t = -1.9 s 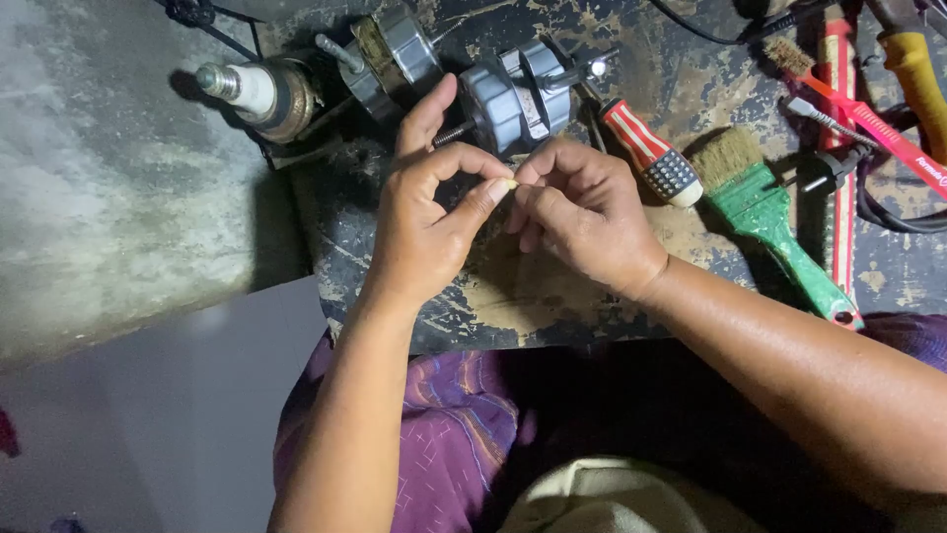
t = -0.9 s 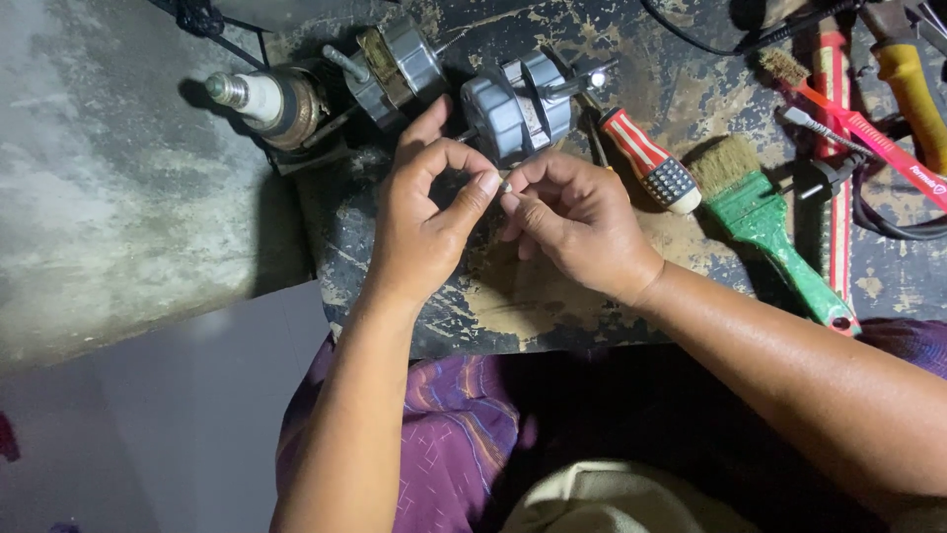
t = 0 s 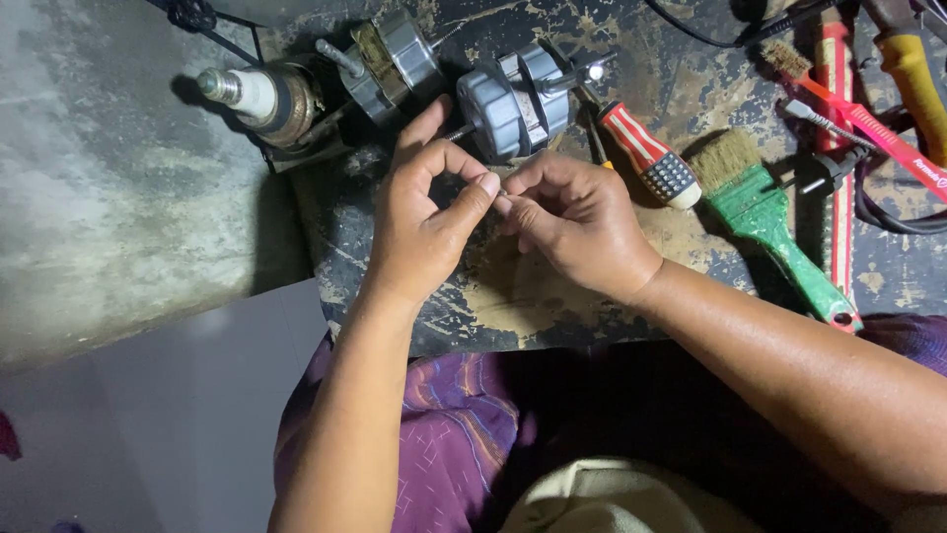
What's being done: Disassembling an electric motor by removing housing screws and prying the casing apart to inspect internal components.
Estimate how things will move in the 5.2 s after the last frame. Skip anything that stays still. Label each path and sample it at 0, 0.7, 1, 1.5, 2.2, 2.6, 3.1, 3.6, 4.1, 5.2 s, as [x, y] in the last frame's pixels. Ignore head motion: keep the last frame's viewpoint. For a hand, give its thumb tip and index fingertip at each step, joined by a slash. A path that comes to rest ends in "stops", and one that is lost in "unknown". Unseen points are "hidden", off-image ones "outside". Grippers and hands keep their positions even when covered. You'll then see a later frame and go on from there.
left hand: [494, 177]/[479, 187] [490, 178]/[492, 178] [487, 179]/[494, 179] [487, 179]/[497, 179] [487, 179]/[495, 179] [483, 179]/[494, 181] [489, 177]/[498, 176] [497, 186]/[504, 183] stops
right hand: [500, 201]/[503, 199] [498, 200]/[503, 192] [498, 204]/[503, 191] [496, 204]/[501, 189] [502, 199]/[504, 199] [502, 197]/[499, 209] [505, 204]/[498, 217] stops

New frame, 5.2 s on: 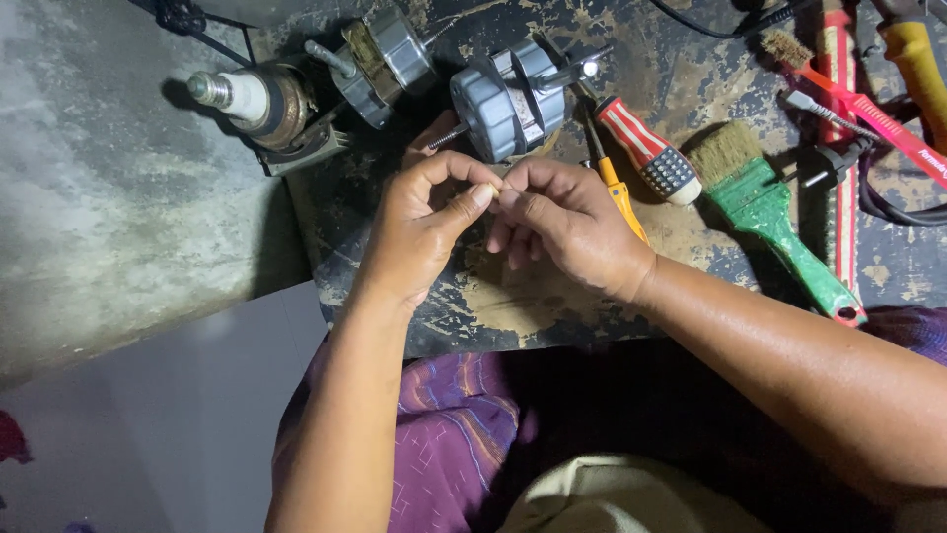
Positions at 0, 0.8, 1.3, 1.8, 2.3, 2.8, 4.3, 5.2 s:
left hand: [497, 188]/[500, 182] [492, 186]/[497, 180] [488, 185]/[492, 180] [481, 179]/[486, 173] [480, 179]/[476, 174] [488, 182]/[480, 182] [486, 184]/[471, 197] [491, 194]/[479, 198]
right hand: [499, 198]/[494, 217] [500, 210]/[492, 215] [496, 219]/[487, 219] [491, 206]/[490, 209] [493, 203]/[485, 214] [496, 202]/[488, 222] [486, 214]/[478, 211] [499, 205]/[492, 220]

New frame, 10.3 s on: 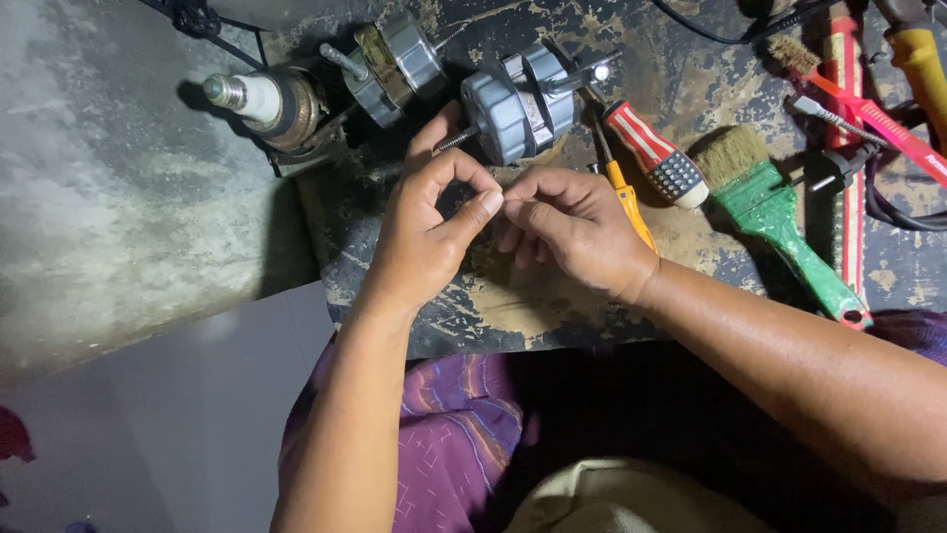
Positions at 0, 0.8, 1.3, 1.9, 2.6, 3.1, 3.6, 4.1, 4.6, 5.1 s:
small yellow-sleeved wire piece: [502, 198] [503, 197] [501, 193] [498, 187] [490, 189] [496, 190] [494, 188] [506, 194] [521, 201] [556, 233]
left hand: [502, 192]/[494, 198] [498, 192]/[489, 199] [493, 193]/[492, 193] [493, 190]/[489, 190] [485, 180]/[486, 183] [490, 182]/[498, 185] [497, 195]/[488, 190] [493, 192]/[486, 192] [510, 199]/[510, 190] [547, 245]/[544, 226]
right hand: [508, 209]/[505, 219] [508, 202]/[502, 219] [505, 201]/[500, 216] [502, 203]/[499, 211] [506, 199]/[499, 212] [496, 216]/[493, 206] [499, 211]/[497, 208] [502, 203]/[502, 196] [523, 216]/[518, 214] [553, 250]/[542, 246]

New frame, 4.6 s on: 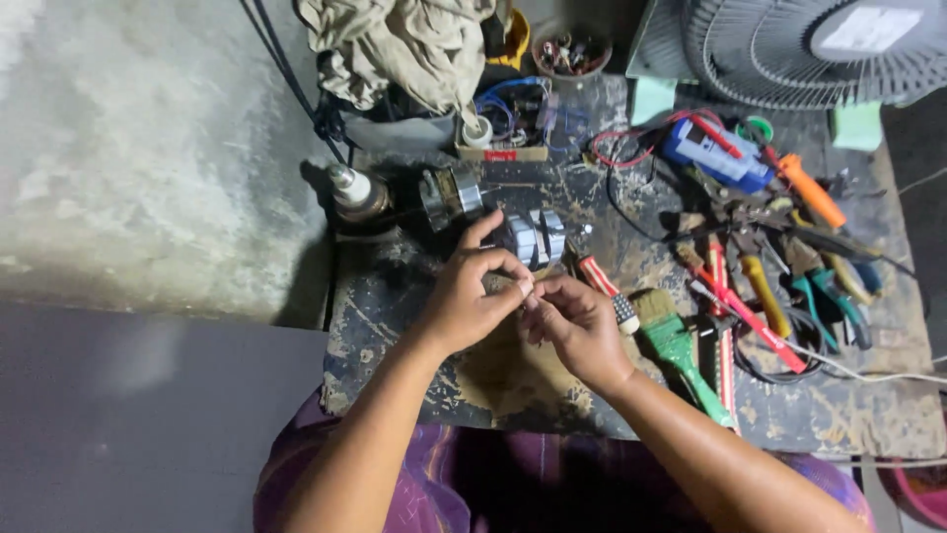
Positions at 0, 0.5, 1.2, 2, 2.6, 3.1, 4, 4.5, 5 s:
small yellow-sleeved wire piece: [530, 290] [550, 314] [536, 321] [521, 330] [520, 325] [521, 323] [529, 309] [537, 305] [537, 304]
left hand: [525, 285]/[526, 280] [545, 318]/[545, 306] [546, 329]/[542, 319] [520, 330]/[518, 329] [516, 328]/[514, 333] [514, 327]/[512, 331] [520, 313]/[516, 314] [529, 316]/[526, 312] [528, 311]/[526, 310]
right hand: [528, 301]/[524, 299] [545, 326]/[537, 323] [534, 348]/[539, 317] [507, 347]/[516, 315] [503, 345]/[514, 315] [505, 341]/[514, 313] [518, 323]/[534, 296] stops

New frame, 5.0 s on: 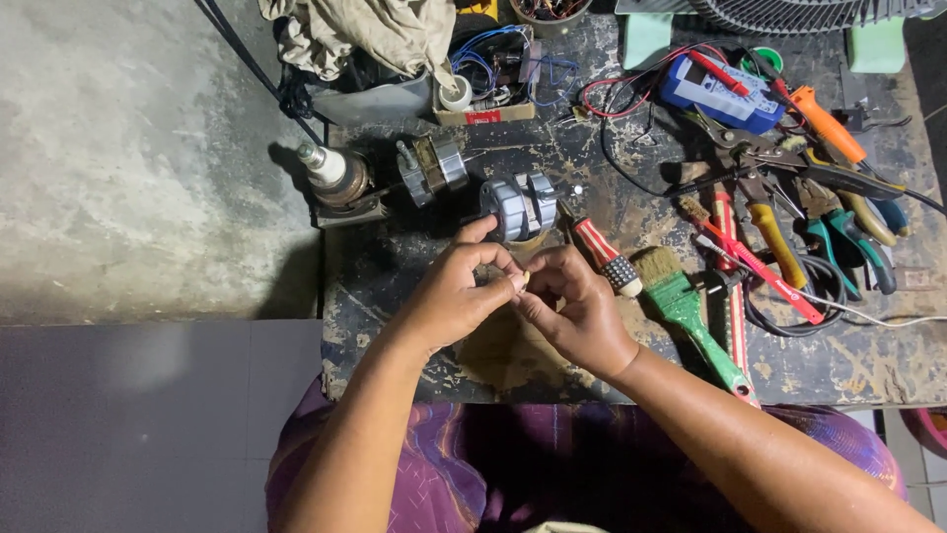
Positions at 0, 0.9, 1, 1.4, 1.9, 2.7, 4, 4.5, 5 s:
small yellow-sleeved wire piece: [525, 277] [522, 279] [522, 279] [534, 281] outside hidden hidden hidden hidden
left hand: [515, 285]/[514, 284] [519, 285]/[515, 286] [517, 285]/[515, 286] [518, 279]/[511, 269] [504, 233]/[502, 225] [500, 222]/[493, 199] [493, 242]/[478, 209] [513, 248]/[486, 179] [512, 247]/[487, 178]
right hand: [512, 295]/[526, 266] [508, 297]/[521, 267] [509, 297]/[520, 267] [529, 302]/[538, 275] outside outside [549, 287]/[547, 259] [559, 264]/[555, 244] [595, 274]/[604, 244]

